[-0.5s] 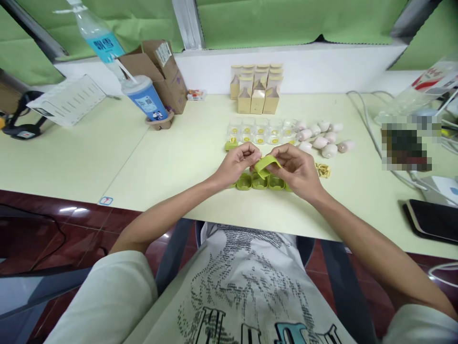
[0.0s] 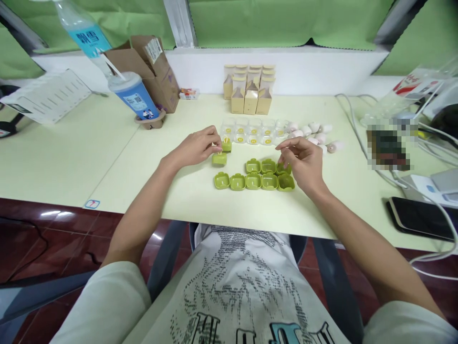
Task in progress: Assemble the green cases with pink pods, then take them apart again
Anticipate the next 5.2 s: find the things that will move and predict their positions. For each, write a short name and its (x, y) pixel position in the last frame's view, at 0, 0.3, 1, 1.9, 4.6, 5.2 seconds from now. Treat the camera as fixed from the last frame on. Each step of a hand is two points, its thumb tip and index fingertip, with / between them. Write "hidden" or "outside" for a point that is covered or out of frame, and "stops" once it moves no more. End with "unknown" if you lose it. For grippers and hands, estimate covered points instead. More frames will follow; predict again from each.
green plastic case lid: (222, 181) (222, 181) (222, 181) (236, 161) (271, 165) (278, 160)
left hand: (222, 147)/(219, 150) (223, 150)/(222, 142) (230, 153)/(225, 139) (239, 171)/(241, 154) unknown
right hand: (278, 148)/(280, 149) (279, 155)/(276, 154) (306, 143)/(301, 145) (288, 147)/(285, 147) (266, 163)/(270, 158) (275, 160)/(274, 149)

